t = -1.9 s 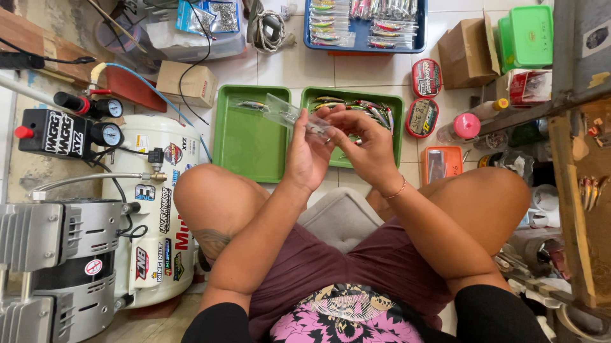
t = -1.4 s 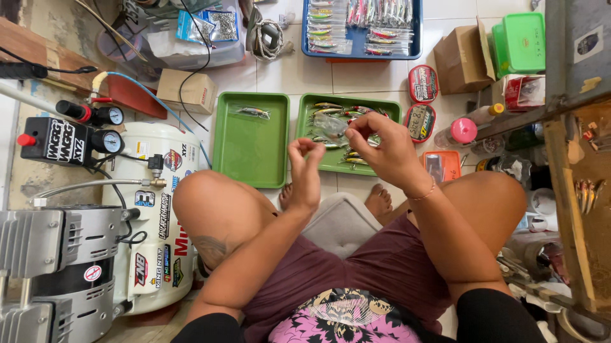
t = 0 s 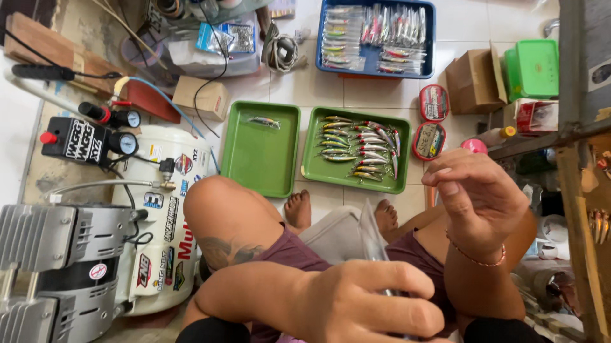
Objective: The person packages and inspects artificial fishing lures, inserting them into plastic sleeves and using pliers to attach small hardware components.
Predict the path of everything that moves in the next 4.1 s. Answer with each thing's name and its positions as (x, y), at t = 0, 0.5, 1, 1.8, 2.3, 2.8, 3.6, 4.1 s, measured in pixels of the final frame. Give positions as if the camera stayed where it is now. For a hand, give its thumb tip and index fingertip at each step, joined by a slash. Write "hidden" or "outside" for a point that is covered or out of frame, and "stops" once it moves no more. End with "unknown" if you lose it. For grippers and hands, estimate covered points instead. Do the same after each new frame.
green and silver fishing lure: (393, 291) (376, 269) (369, 272) (353, 186) (349, 173) (342, 177) hidden hidden
clear plastic sleeve: (375, 243) (376, 247) (371, 254) (356, 189) (347, 176) (343, 178) (288, 169) (297, 160)
left hand: outside/(431, 339) outside (401, 342)/(403, 342) (369, 183)/(364, 182) (356, 169)/(354, 167) (364, 163)/(347, 175) (347, 184)/(341, 169) (349, 180)/(355, 145)
right hand: (446, 180)/(444, 176) (438, 189)/(434, 184) (446, 206)/(445, 198) (357, 198)/(360, 185) (351, 176)/(353, 176) (368, 184)/(368, 179) (345, 180)/(344, 178) (344, 184)/(346, 178)

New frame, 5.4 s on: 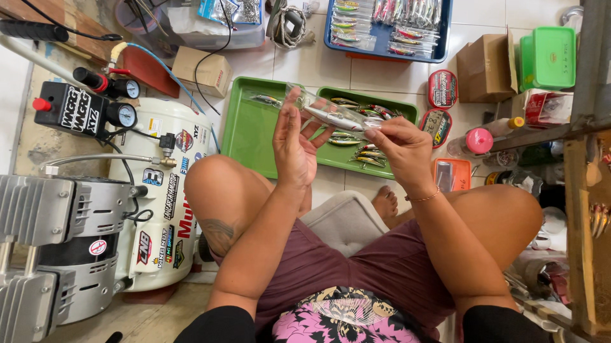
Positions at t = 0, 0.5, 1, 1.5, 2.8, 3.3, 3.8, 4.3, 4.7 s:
green and silver fishing lure: (334, 119) (334, 116) (328, 118) (298, 123) (300, 125) (261, 138) (297, 143) (359, 144) (355, 140)
clear plastic sleeve: (329, 112) (329, 109) (326, 112) (290, 115) (290, 112) (253, 128) (290, 133) (352, 131) (347, 130)
black-handled pliers: hidden hidden hidden hidden hidden hidden (421, 212) (497, 252) (402, 211)
left hand: (293, 112)/(294, 90) (295, 113)/(292, 90) (286, 111)/(286, 92) (304, 111)/(303, 98) (311, 109)/(313, 108) (240, 112)/(249, 112) (254, 130)/(295, 116) (316, 124)/(377, 118) (311, 119)/(370, 111)
right hand: (368, 132)/(373, 128) (365, 132)/(367, 132) (361, 132)/(365, 132) (332, 146)/(332, 143) (327, 146)/(324, 141) (494, 145)/(487, 143) (410, 212)/(430, 212) (508, 250)/(503, 238) (407, 216)/(388, 205)

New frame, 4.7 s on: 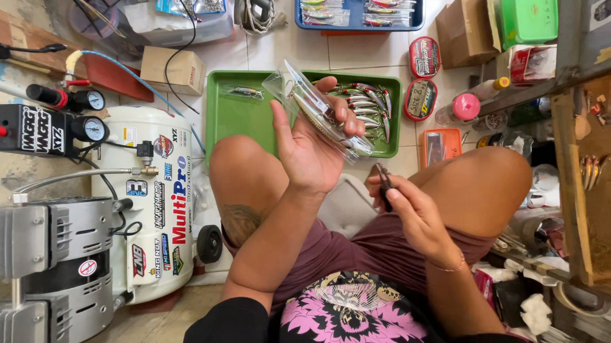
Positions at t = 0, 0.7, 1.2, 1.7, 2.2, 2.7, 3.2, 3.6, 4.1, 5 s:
green and silver fishing lure: (323, 119) (307, 122) (316, 124) (316, 125) (319, 131) (320, 136) (312, 140) (312, 147) (311, 146) (316, 151)
clear plastic sleeve: (313, 109) (298, 111) (308, 113) (308, 114) (313, 122) (315, 128) (309, 136) (301, 138) (298, 138) (306, 142)
black-handled pliers: (386, 186) (364, 188) (365, 190) (370, 193) (368, 199) (368, 200) (354, 200) stops
left hand: (274, 102)/(334, 84) (260, 107)/(314, 82) (271, 106)/(330, 83) (273, 104)/(331, 84) (275, 103)/(327, 102) (268, 104)/(327, 95) (266, 89)/(287, 80) (244, 90)/(280, 70) (236, 88)/(277, 64) (253, 87)/(297, 69)
right hand: (391, 191)/(371, 182) (370, 186)/(347, 188) (370, 181)/(347, 194) (372, 180)/(358, 197) (369, 185)/(359, 202) (366, 185)/(356, 202) (357, 191)/(341, 203) (356, 200)/(341, 215) (355, 204)/(340, 207) (355, 202)/(347, 192)

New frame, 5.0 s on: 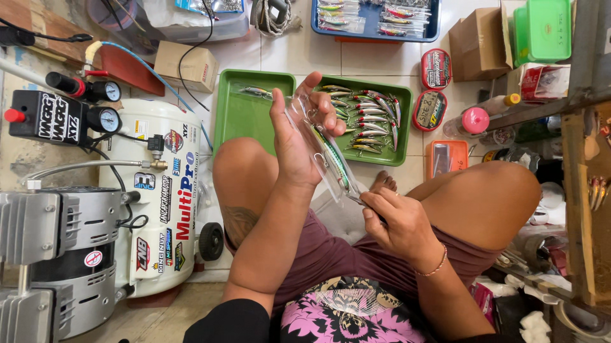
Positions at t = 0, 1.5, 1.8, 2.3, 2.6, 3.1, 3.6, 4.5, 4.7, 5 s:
green and silver fishing lure: (331, 157) (352, 179) (366, 178) (399, 142) (443, 116) (426, 130) (395, 143) (404, 128) (417, 136) (426, 151)
clear plastic sleeve: (322, 148) (318, 152) (332, 160) (361, 135) (378, 125) (365, 169) (359, 166) (377, 170) (388, 175) (394, 181)
black-handled pliers: (368, 207) (387, 220) (394, 215) (433, 169) (494, 137) (492, 143) (455, 160) (502, 201) (509, 200) (545, 224)
left hand: (274, 91)/(319, 75) (251, 99)/(283, 90) (268, 104)/(298, 99) (304, 105)/(321, 118) (349, 116)/(348, 120) (373, 175)/(391, 149) (379, 156)/(377, 156) (388, 158)/(403, 170) (398, 168)/(413, 180) (407, 176)/(415, 189)
right hand: (367, 210)/(359, 200) (373, 213)/(381, 213) (378, 212)/(383, 200) (422, 163)/(424, 130) (468, 128)/(464, 100) (456, 136)/(435, 109) (435, 161)/(421, 176) (491, 193)/(510, 177) (486, 174)/(495, 156) (433, 143)/(424, 128)

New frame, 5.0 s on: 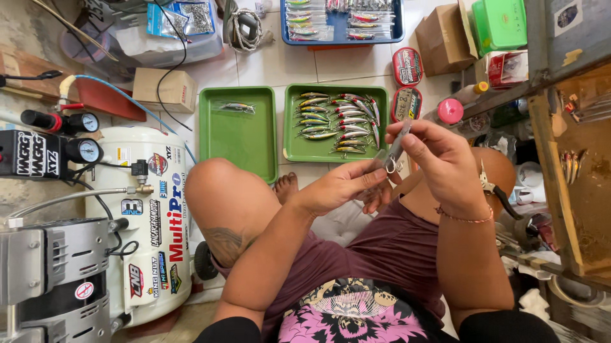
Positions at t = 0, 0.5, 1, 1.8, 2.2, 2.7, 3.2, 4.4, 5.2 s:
green and silver fishing lure: (398, 145) (416, 139) (434, 140) (426, 145) (421, 144) (398, 148) (383, 156) (362, 189) (342, 136)
clear plastic sleeve: (372, 176) (373, 180) (382, 175) (380, 167) (377, 168) (372, 174) (371, 177) (360, 187) (333, 120)
left hand: (384, 171)/(393, 182) (375, 168)/(406, 176) (370, 167)/(401, 168) (383, 177)/(391, 167) (382, 176)/(392, 165) (376, 160)/(396, 159) (367, 151)/(396, 165) (370, 150)/(387, 177) (333, 119)/(335, 112)
right hand: (402, 136)/(393, 123) (429, 122)/(420, 110) (451, 131)/(442, 111) (449, 136)/(434, 124) (440, 136)/(428, 122) (405, 133)/(403, 121) (400, 125)/(403, 112) (374, 157)/(388, 172) (340, 158)/(340, 148)

